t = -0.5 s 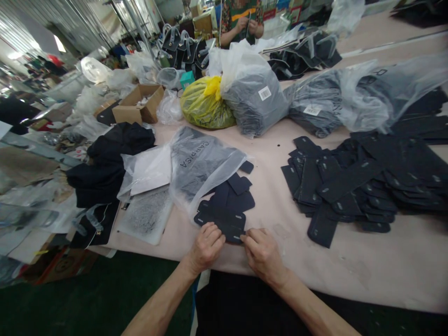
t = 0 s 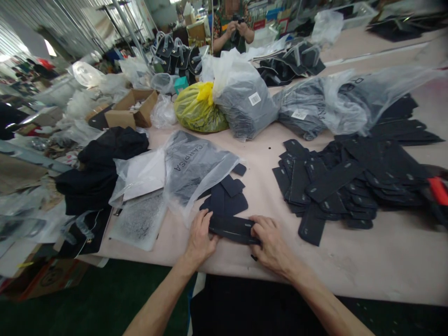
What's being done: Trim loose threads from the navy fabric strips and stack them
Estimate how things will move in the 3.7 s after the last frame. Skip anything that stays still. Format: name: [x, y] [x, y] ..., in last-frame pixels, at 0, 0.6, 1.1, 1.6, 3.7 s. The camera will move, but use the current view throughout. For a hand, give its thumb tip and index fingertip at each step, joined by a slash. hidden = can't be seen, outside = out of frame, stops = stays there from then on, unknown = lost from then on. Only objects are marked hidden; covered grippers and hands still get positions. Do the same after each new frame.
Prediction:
navy fabric strip: [233, 229] [322, 190] [335, 180] [331, 176] [330, 179]
left hand: [216, 232]/[213, 214] [220, 210]/[211, 203] [219, 207]/[212, 203] [220, 208]/[213, 204] [230, 225]/[230, 229]
right hand: [258, 241]/[253, 237] [323, 214]/[330, 212] [311, 206]/[324, 204] [329, 204]/[336, 200] [254, 236]/[257, 240]

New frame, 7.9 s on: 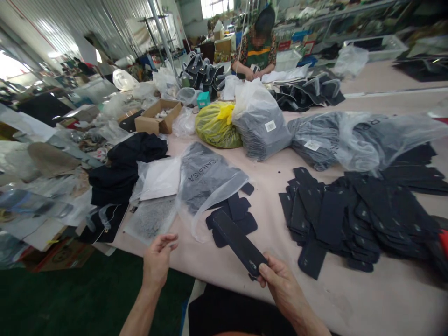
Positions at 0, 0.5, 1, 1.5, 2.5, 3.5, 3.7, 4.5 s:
navy fabric strip: [238, 241] [240, 252] [269, 282] [267, 287] [274, 292] [319, 240] stops
navy fabric strip: hidden hidden hidden hidden hidden [234, 204] [238, 204] [247, 224]
left hand: [172, 243]/[171, 237] [216, 224]/[215, 237] [241, 235]/[238, 239] [241, 247]/[248, 243] [237, 236]/[239, 238] [224, 247]/[223, 253] [225, 247]/[225, 253] [247, 229]/[245, 238]
right hand: [260, 264]/[258, 272] [265, 279]/[263, 283] [251, 257]/[244, 250] [250, 255]/[246, 252] [258, 260]/[255, 260] [229, 216]/[235, 211] [238, 214]/[238, 215] [263, 241]/[258, 243]

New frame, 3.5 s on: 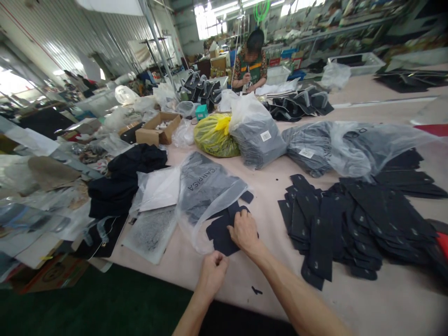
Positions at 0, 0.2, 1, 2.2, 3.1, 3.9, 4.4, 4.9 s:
navy fabric strip: [235, 213] [239, 213] [248, 233] [256, 242] [339, 213] stops
navy fabric strip: hidden hidden hidden [238, 239] [238, 239] [235, 243] [242, 247] [249, 243]
left hand: [227, 259]/[226, 265] [228, 258]/[228, 265] [249, 238]/[247, 248] [252, 257]/[258, 264] [221, 248]/[219, 254] [224, 242]/[227, 244] [224, 234]/[224, 241] [241, 239]/[239, 251]
right hand: [230, 226]/[236, 220] [239, 223]/[239, 224] [265, 250]/[260, 253] [262, 262]/[263, 273] [283, 251]/[284, 247] [249, 245]/[248, 235] [265, 249]/[262, 254] [265, 260]/[260, 255]

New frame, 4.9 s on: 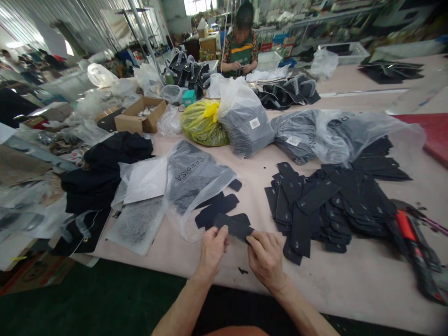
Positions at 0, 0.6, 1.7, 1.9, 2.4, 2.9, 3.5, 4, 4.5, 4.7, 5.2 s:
navy fabric strip: [234, 229] [232, 232] [241, 235] [235, 246] [234, 259] [250, 274] [253, 288] [256, 293] [308, 254] [306, 237] [317, 241]
navy fabric strip: [239, 220] [239, 220] [239, 220] [239, 220] [239, 220] [239, 220] [239, 220] [239, 220] [239, 220] [239, 220] [222, 224]
left hand: [228, 225]/[226, 238] [216, 217]/[214, 227] [238, 247]/[244, 250] [211, 224]/[212, 225] [204, 224]/[206, 233] [225, 233]/[222, 247] [232, 250]/[237, 250] [235, 251]/[239, 258] [160, 243]/[161, 237] [156, 260]/[159, 259] [188, 248]/[190, 263]
right hand: [250, 243]/[246, 240] [251, 249]/[251, 251] [246, 258]/[253, 269] [252, 263]/[253, 271] [263, 277]/[264, 284] [247, 267]/[241, 262] [240, 259]/[238, 257] [240, 263]/[243, 265] [297, 230]/[297, 216] [290, 212]/[294, 198] [248, 226]/[248, 224]

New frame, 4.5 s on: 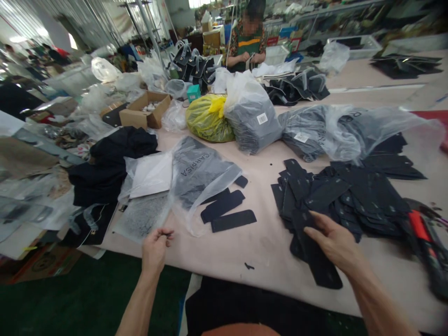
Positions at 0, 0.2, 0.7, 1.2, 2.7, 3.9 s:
navy fabric strip: [316, 250] [315, 234] [327, 239] stops
navy fabric strip: [234, 220] [234, 220] [235, 218] [237, 224] [234, 240] [262, 290]
left hand: [166, 236]/[167, 231] [162, 253]/[165, 252] [194, 242]/[196, 256] [242, 234]/[246, 233] [205, 216]/[208, 223] [238, 249]/[242, 250]
right hand: [305, 227]/[305, 213] [299, 208]/[302, 194] [254, 222]/[254, 219] [252, 241]/[254, 241] [262, 258]/[265, 265] [243, 257]/[245, 258]

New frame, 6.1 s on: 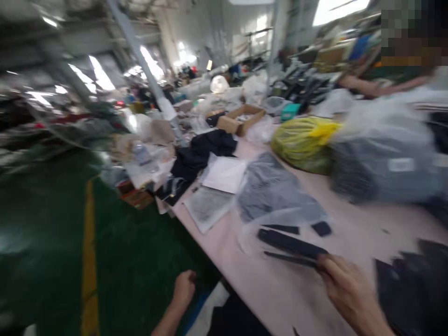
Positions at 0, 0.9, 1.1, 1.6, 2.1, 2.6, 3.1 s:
navy fabric strip: [291, 259] [293, 293] [306, 309] [315, 319] [327, 324] [383, 330] [395, 324]
navy fabric strip: [293, 245] [307, 260] [308, 266] [317, 265] stops
left hand: [199, 284]/[200, 283] [286, 258]/[292, 258] [291, 260]/[298, 260] [351, 302]/[348, 313] [351, 294]/[342, 298] [347, 307]/[336, 313] [364, 326]/[350, 321]
right hand: [315, 264]/[308, 266] [339, 318]/[323, 309] outside/[335, 326] outside [367, 331]/[348, 318] outside outside/[358, 322]

